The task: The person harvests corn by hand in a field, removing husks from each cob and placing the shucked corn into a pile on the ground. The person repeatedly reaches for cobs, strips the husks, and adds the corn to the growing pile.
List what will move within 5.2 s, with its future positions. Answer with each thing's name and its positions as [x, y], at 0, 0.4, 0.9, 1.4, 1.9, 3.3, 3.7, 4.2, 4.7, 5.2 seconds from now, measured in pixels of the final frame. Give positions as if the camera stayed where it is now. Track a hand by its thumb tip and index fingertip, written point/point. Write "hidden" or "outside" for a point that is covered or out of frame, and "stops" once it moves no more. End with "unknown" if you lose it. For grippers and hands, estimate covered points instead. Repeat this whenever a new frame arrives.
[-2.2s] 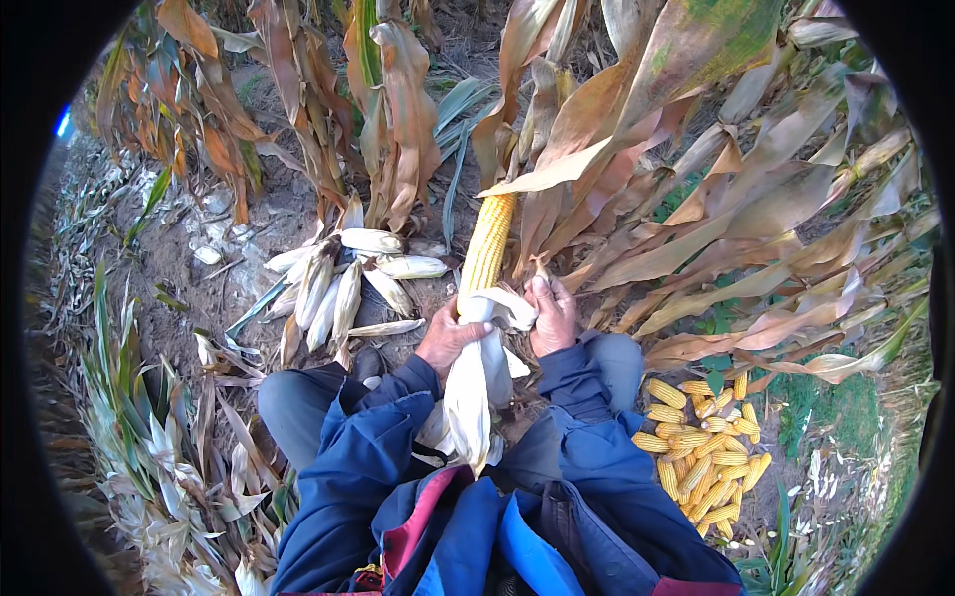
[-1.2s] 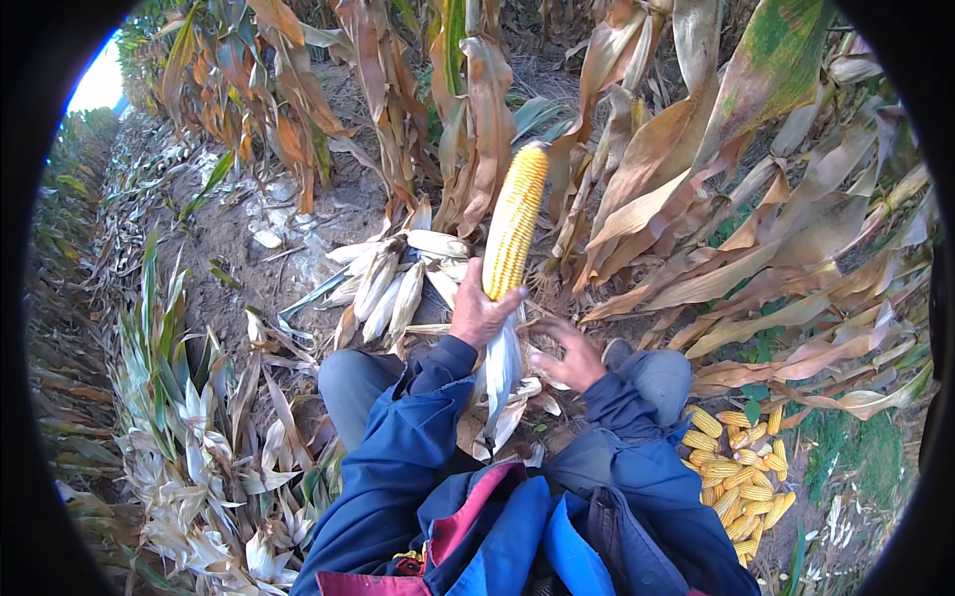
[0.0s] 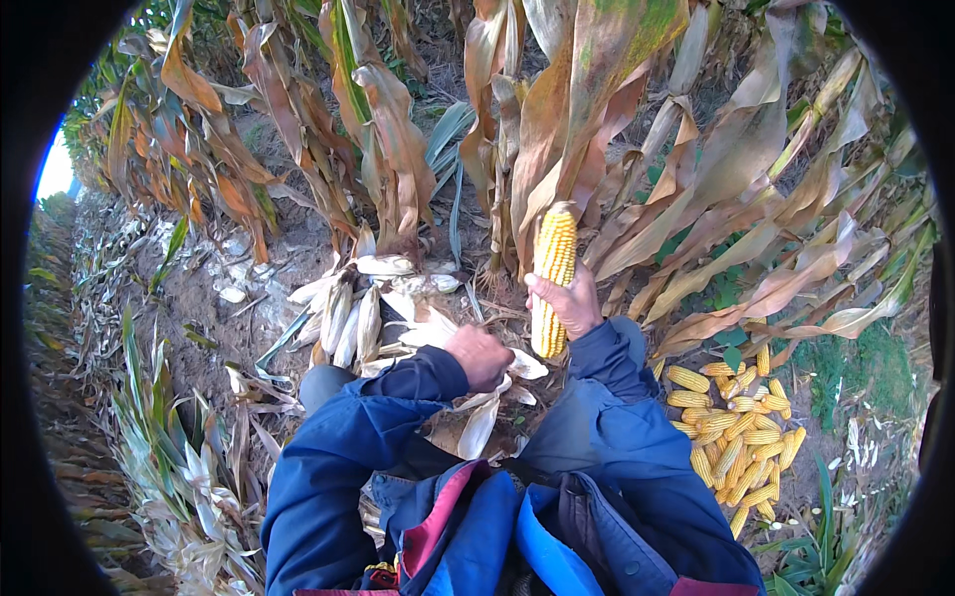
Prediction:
long yellow corn cob: [554, 279] [531, 289] [566, 283] [759, 368] hidden hidden hidden hidden hidden hidden
short ear of corn: [428, 283] [428, 283] [428, 283] [428, 283] [428, 283] [438, 293] [441, 292] [445, 291] [454, 301] [474, 289]
bunch of white corn husks: [436, 337] [461, 374] [466, 377] [132, 348] hidden hidden hidden hidden hidden hidden
left hand: [492, 369]/[489, 363] [500, 321]/[499, 286] [492, 284]/[495, 306] [180, 303]/[172, 300] [292, 322]/[285, 322] [433, 324]/[423, 313] [409, 304]/[417, 289] [409, 272]/[383, 267] [431, 252]/[432, 276] [467, 281]/[456, 280]
right hand: [540, 273]/[545, 263] [520, 289]/[521, 258] [588, 264]/[567, 262] [784, 362]/[767, 351] [587, 254]/[577, 247] [535, 289]/[529, 289] [471, 318]/[473, 286] [455, 337]/[469, 304] [451, 335]/[464, 303] [480, 297]/[475, 301]

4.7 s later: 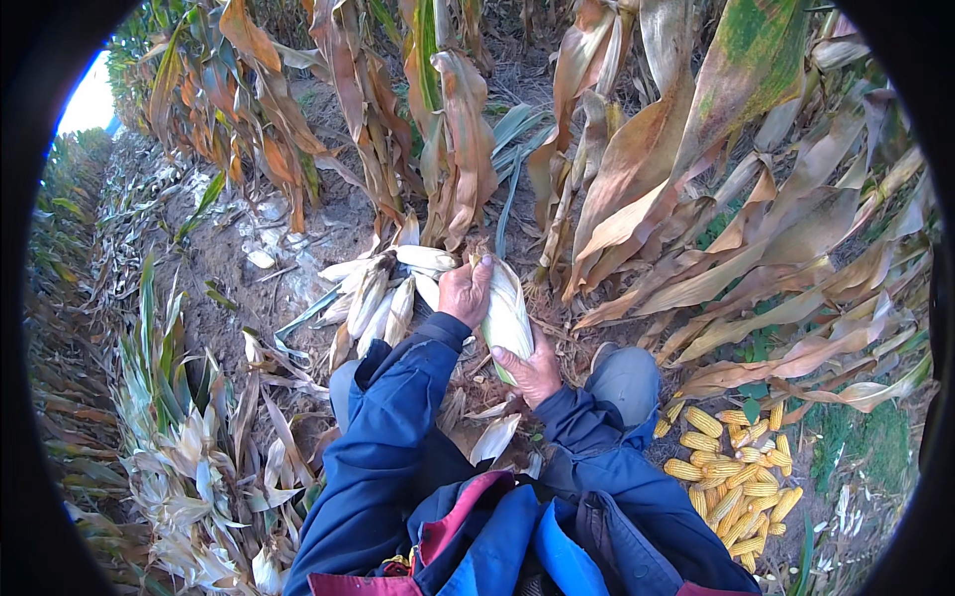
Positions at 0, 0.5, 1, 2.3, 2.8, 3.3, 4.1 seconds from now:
short ear of corn: [506, 316] [526, 306] [526, 301] [550, 325] [550, 321] [495, 265] [539, 296]
bunch of pale corn husks: hidden hidden hidden [493, 400] [501, 396] [500, 366] [506, 344]
left hand: [489, 260]/[483, 284] [519, 296]/[508, 292] [507, 269]/[519, 287] [516, 354]/[505, 340] [524, 373]/[533, 350] [510, 322]/[509, 318] [523, 341]/[511, 308]
right hand: [496, 350]/[512, 317] [531, 315]/[523, 316] [535, 313]/[525, 300] [601, 264]/[589, 272] [607, 272]/[596, 269] [576, 282]/[562, 284] [523, 293]/[548, 269]

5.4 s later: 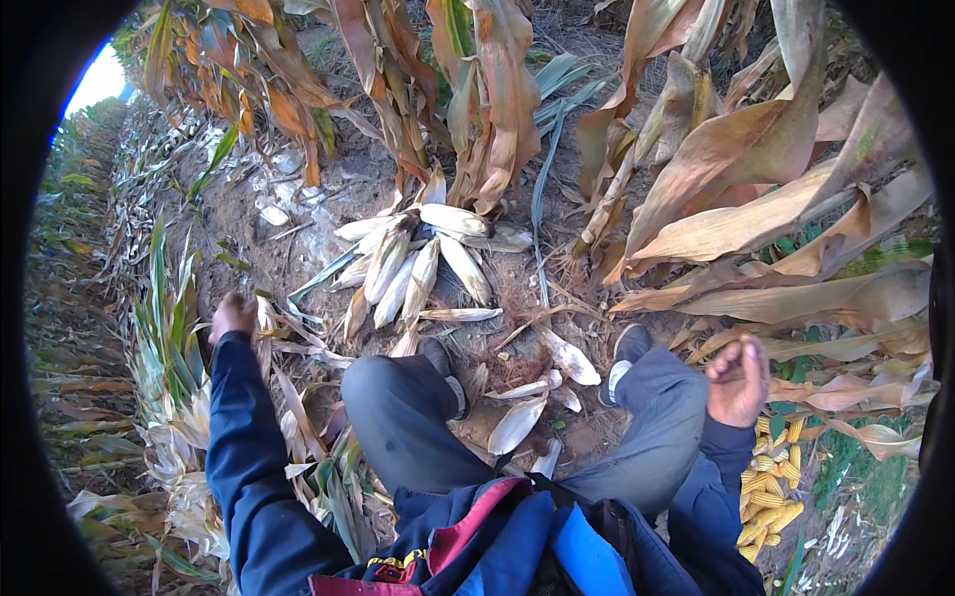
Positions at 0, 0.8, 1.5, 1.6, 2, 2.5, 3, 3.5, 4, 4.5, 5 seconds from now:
plump ear of corn: [455, 221] [445, 218] [526, 273] [519, 290] [525, 309] [551, 302] [570, 316] [551, 306] [571, 332] [605, 306] [600, 300]
bunch of cream and tan corn husks: hidden hidden hidden hidden hidden hidden hidden hidden hidden [529, 364] [546, 392]
left hand: [250, 303]/[238, 300] [474, 236]/[479, 227] [489, 238]/[494, 217] [480, 242]/[486, 226] [476, 228]/[479, 253] [535, 283]/[526, 275] [579, 320]/[558, 259] [542, 260]/[559, 269] [532, 260]/[560, 280] [498, 317]/[497, 335] [586, 318]/[579, 275]
right hand: [748, 354]/[745, 343] [632, 286]/[625, 286] [542, 334]/[551, 287] [529, 351]/[544, 307] [528, 368]/[551, 334] [554, 342]/[558, 330] [572, 338]/[567, 328] [560, 330]/[553, 328] [590, 294]/[580, 288] [640, 254]/[628, 263] [601, 275]/[611, 251]

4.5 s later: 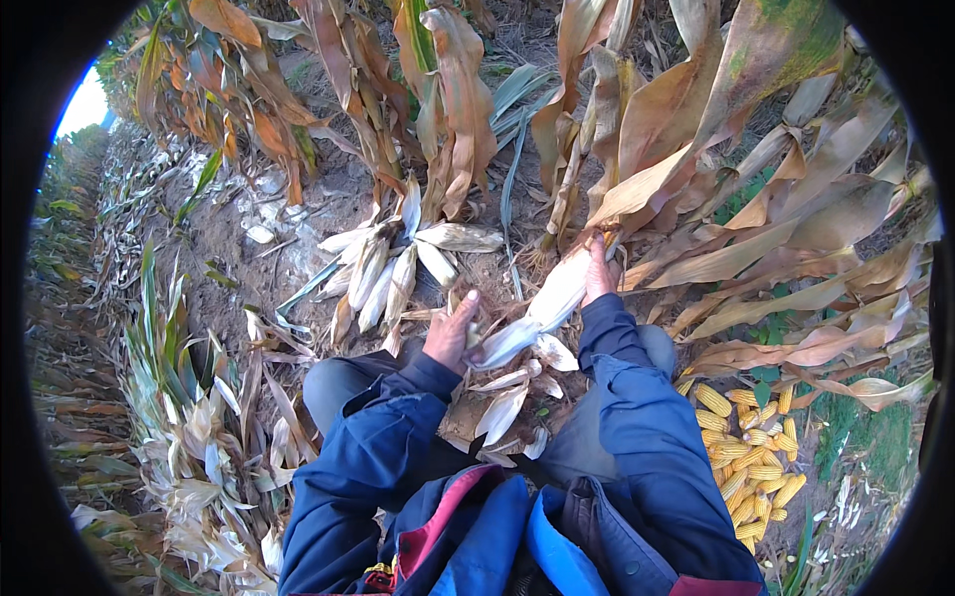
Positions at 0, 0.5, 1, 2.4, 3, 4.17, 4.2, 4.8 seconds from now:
plump ear of corn: [569, 283] [561, 274] [559, 265] [499, 286] [404, 258] [509, 227] [529, 234] [590, 259]
bunch of cream and tan corn husks: [503, 344] [519, 366] [509, 375] [522, 364] [473, 303] [492, 351] [501, 351] [515, 382]
left hand: [468, 296]/[470, 315] [550, 292]/[539, 254] [547, 321]/[550, 311] [497, 271]/[493, 262] [379, 237]/[374, 232] [511, 301]/[491, 273] [517, 307]/[497, 280] [555, 337]/[545, 325]
right hand: [599, 236]/[592, 248] [559, 252]/[569, 232] [576, 242]/[577, 229] [554, 243]/[544, 239] [558, 269]/[566, 263] [520, 281]/[532, 247] [518, 278]/[533, 242] [566, 271]/[571, 260]

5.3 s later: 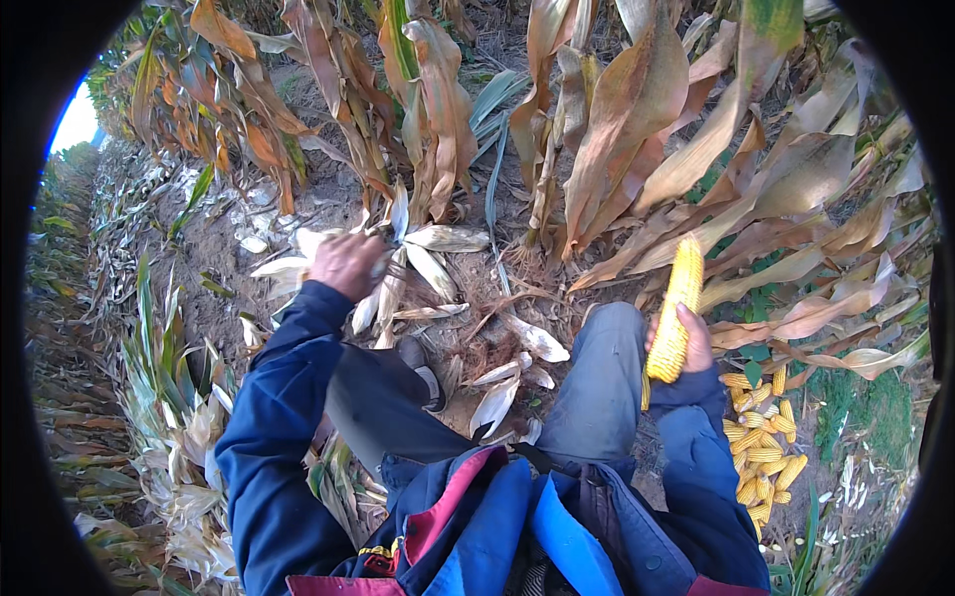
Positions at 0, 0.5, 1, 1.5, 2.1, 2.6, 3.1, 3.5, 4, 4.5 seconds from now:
ear of corn with grayish husk: [446, 238] [446, 238] [446, 238] [456, 249] [472, 239] [493, 232] [481, 261] stops
left hand: [378, 259]/[369, 253] [227, 390]/[216, 391] [431, 260]/[428, 255] [431, 265]/[426, 248] [464, 255]/[448, 249] [483, 278]/[482, 253] [433, 208]/[434, 221] [437, 223]/[443, 242] [445, 219]/[437, 243] [444, 222]/[447, 236]
right hand: [683, 308]/[667, 312] [757, 325]/[752, 317] [562, 261]/[560, 257] [555, 249]/[553, 248] [519, 271]/[520, 265] [492, 310]/[493, 286] [518, 322]/[531, 272] [500, 331]/[524, 279] [510, 321]/[526, 271] [511, 324]/[530, 275]

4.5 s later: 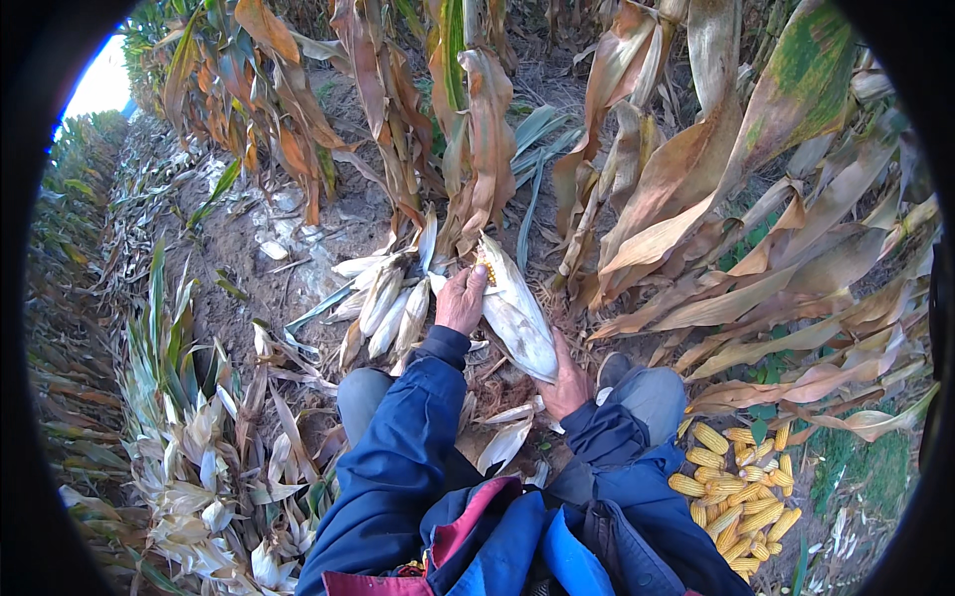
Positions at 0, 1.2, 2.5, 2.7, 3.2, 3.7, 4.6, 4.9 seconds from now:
ear of corn with grayish husk: [516, 310] [518, 312] [523, 314] [522, 314] [527, 311] [539, 301] [552, 300] [556, 301]
left hand: [481, 266]/[481, 279] [484, 272]/[486, 278] [496, 275]/[493, 292] [496, 277]/[492, 293] [517, 293]/[513, 301] [554, 344]/[542, 340] [541, 379]/[534, 377] [545, 393]/[546, 383]
right hand: [535, 374]/[560, 328] [524, 378]/[555, 330] [521, 378]/[558, 328] [522, 375]/[559, 327] [526, 367]/[553, 334] [528, 363]/[548, 335] [553, 349]/[554, 319] [588, 323]/[560, 312]

